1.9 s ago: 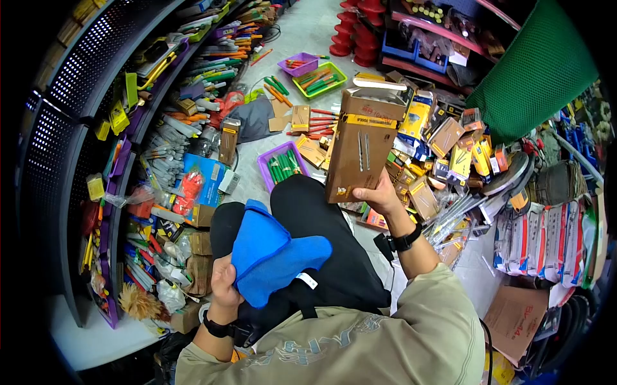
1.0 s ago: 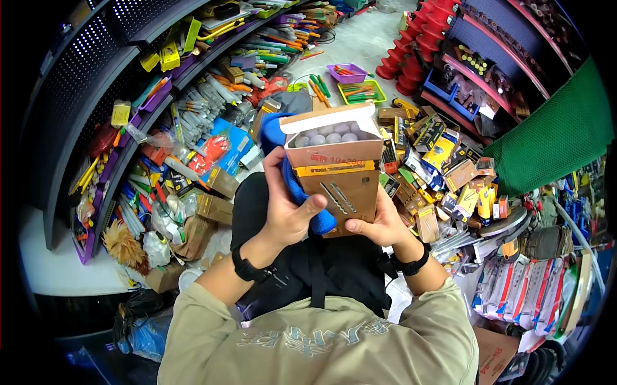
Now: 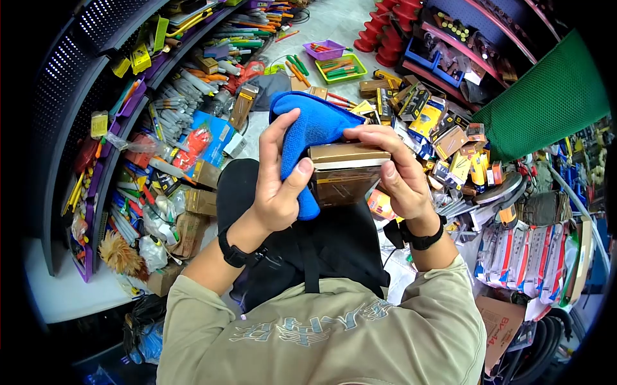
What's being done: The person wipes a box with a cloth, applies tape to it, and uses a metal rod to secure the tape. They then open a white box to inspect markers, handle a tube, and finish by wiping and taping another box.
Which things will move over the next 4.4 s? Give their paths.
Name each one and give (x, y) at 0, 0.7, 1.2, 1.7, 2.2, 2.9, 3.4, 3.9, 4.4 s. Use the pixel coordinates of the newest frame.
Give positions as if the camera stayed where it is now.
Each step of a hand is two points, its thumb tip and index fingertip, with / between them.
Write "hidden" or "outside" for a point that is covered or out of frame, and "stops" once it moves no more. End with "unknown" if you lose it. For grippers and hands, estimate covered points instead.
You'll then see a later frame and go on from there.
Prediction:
brown hammer drill bit box: (345, 173) (346, 177) (339, 176) (343, 179) (341, 173) (336, 169) (333, 171) (336, 191) (339, 206)
blue cloth: (308, 130) (303, 127) (301, 126) (304, 132) (304, 124) (302, 119) (284, 131) (293, 160) (311, 144)
left hand: (309, 159)/(292, 109) (335, 170)/(336, 138) (324, 172)/(327, 140) (323, 194)/(332, 151) (325, 180)/(333, 133) (325, 155)/(330, 129) (312, 182)/(314, 153) (321, 191)/(324, 157) (336, 191)/(335, 167)
right hand: (383, 162)/(359, 129) (374, 156)/(356, 144) (364, 156)/(349, 143) (365, 164)/(353, 149) (354, 167)/(355, 139) (358, 147)/(356, 133) (337, 178)/(344, 154) (331, 190)/(326, 151) (335, 146)/(330, 133)

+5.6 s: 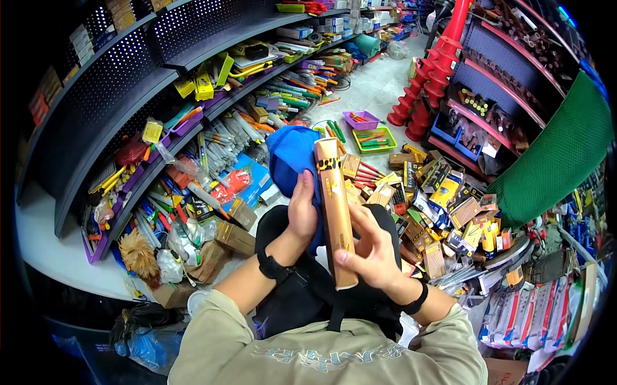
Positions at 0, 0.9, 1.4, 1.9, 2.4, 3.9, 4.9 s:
brown hammer drill bit box: (335, 212) (317, 189) (354, 204) (343, 220) (356, 265) (317, 249) (328, 222)
blue cloth: (292, 159) (355, 220) (362, 266) (374, 244) (376, 218) (369, 285) (369, 285)
left hand: (298, 169)/(327, 168) (291, 189)/(322, 181) (352, 204)/(341, 198) (347, 220)/(364, 220) (367, 245)/(370, 245) (308, 274)/(310, 236) (287, 254)/(284, 206)
right hand: (333, 255)/(343, 198) (390, 202)/(391, 179) (394, 216)/(343, 199) (361, 237)/(362, 181) (387, 157)/(378, 153) (326, 282)/(321, 247) (397, 194)/(384, 190)

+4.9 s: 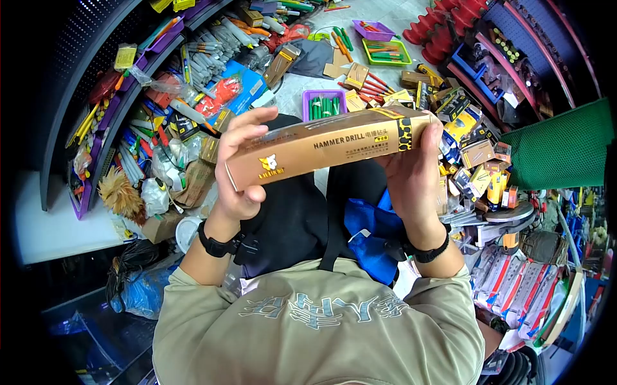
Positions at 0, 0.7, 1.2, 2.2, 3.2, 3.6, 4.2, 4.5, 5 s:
brown hammer drill bit box: (328, 146) (357, 174) (372, 148) (304, 178) (262, 200) (265, 202) (256, 263) (255, 300) (247, 306)
roll of clear yellowish tape: hidden hidden hidden hidden (226, 334) (226, 334) (227, 331) (227, 333) (208, 342)
left hand: (261, 197)/(263, 120) (363, 199)/(355, 145) (369, 170)/(373, 153) (259, 201)/(235, 193) (235, 367)/(227, 363) (226, 335)/(222, 338) (235, 342)/(232, 342) (239, 345)/(235, 344) (213, 355)/(216, 347)
right hand: (431, 119)/(411, 110) (379, 126)/(338, 127) (380, 127)/(341, 123) (379, 165)/(384, 154) (302, 168)/(308, 149) (316, 166)/(320, 143) (290, 235)/(283, 204) (270, 271)/(255, 260) (264, 277)/(252, 261)

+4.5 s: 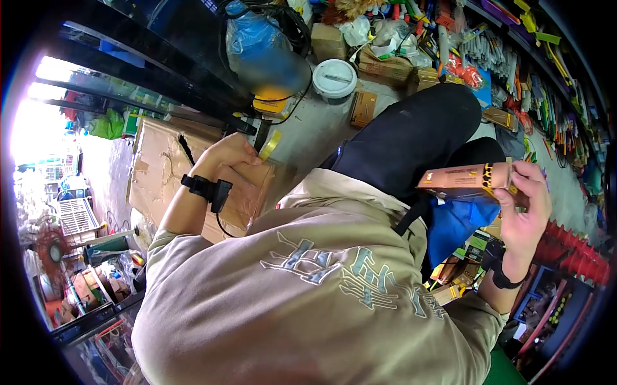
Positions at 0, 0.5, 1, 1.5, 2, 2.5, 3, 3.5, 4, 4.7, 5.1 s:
brown hammer drill bit box: (468, 180) (478, 176) (497, 215) (530, 262) (530, 262) (530, 262) (530, 262) (530, 262) (527, 266) (534, 280) (524, 251)
roll of clear yellowish tape: (270, 145) (290, 124) (518, 211) (517, 274) (514, 298) (516, 291) (519, 290) (520, 288) (520, 292) (532, 302) (546, 281)
left hand: (257, 163)/(252, 159) (266, 136)/(272, 136) (504, 188)/(498, 167) (520, 257)/(518, 251) (508, 259)/(513, 255) (512, 247)/(517, 237) (506, 236)/(509, 230) (504, 232)/(508, 227) (502, 258)/(517, 260) (506, 273)/(528, 269) (494, 257)/(526, 245)
right hand: (495, 187)/(515, 175) (501, 185)/(521, 174) (490, 247)/(504, 252) (514, 288)/(505, 261) (509, 301)/(516, 297) (501, 287)/(518, 281) (516, 290)/(528, 280) (519, 287)/(530, 277) (514, 291)/(527, 281) (523, 303)/(536, 299) (539, 283)/(546, 277)

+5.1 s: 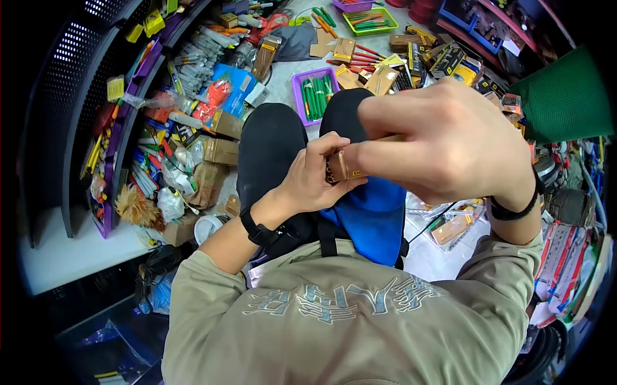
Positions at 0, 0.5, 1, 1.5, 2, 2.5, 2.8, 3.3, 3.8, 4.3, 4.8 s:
brown hammer drill bit box: (339, 166) (328, 157) (264, 158) (245, 166) (236, 167) (235, 173) (234, 178) (234, 180) (250, 188) (246, 193) (242, 195)
roll of clear yellowish tape: (390, 142) (398, 145) (378, 139) (339, 122) (339, 135) hidden hidden hidden (321, 182) (307, 184) (283, 194)
left hand: (361, 179)/(346, 137) (341, 179)/(330, 149) (286, 183)/(248, 158) (278, 190)/(239, 156) (266, 192)/(236, 164) (247, 195)/(224, 176) (236, 197)/(216, 179) (236, 191)/(225, 175) (221, 195)/(205, 184) (212, 191)/(201, 182) (264, 208)/(268, 180)
right hand: (389, 160)/(375, 153) (399, 161)/(374, 152) (377, 162)/(353, 146) (351, 166)/(297, 140) (351, 150)/(310, 146) (310, 168)/(266, 167) (284, 178)/(243, 175) (281, 180)/(256, 172) (324, 194)/(308, 181) (308, 207)/(286, 193) (284, 208)/(264, 200)

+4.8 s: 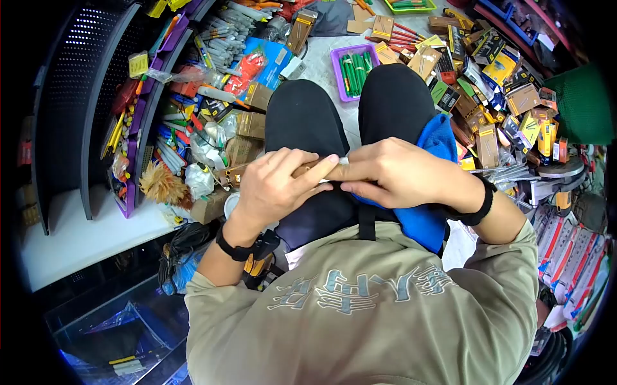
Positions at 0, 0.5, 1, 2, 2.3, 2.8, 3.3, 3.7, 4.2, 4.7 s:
brown hammer drill bit box: (307, 170) (259, 178) (230, 174) (225, 175) (255, 149) (259, 147) (264, 144) (263, 145) (272, 144) (242, 140)
roll of clear yellowish tape: (369, 170) (350, 195) (326, 150) (285, 160) (331, 135) (323, 110) (324, 124) (314, 141) (318, 154) (335, 129)
left hand: (322, 186)/(334, 154) (292, 203)/(222, 171) (223, 205)/(186, 174) (226, 197)/(181, 163) (223, 172)/(194, 150) (212, 172)/(209, 147) (215, 168)/(212, 147) (254, 162)/(225, 131) (290, 160)/(275, 119) (236, 165)/(190, 116)
right hand: (351, 186)/(329, 177) (371, 220)/(326, 183) (324, 177)/(303, 133) (290, 175)/(257, 136) (337, 152)/(315, 129) (335, 124)/(314, 110) (332, 121)/(320, 115) (322, 139)/(310, 133) (324, 154)/(312, 147) (366, 158)/(321, 125)

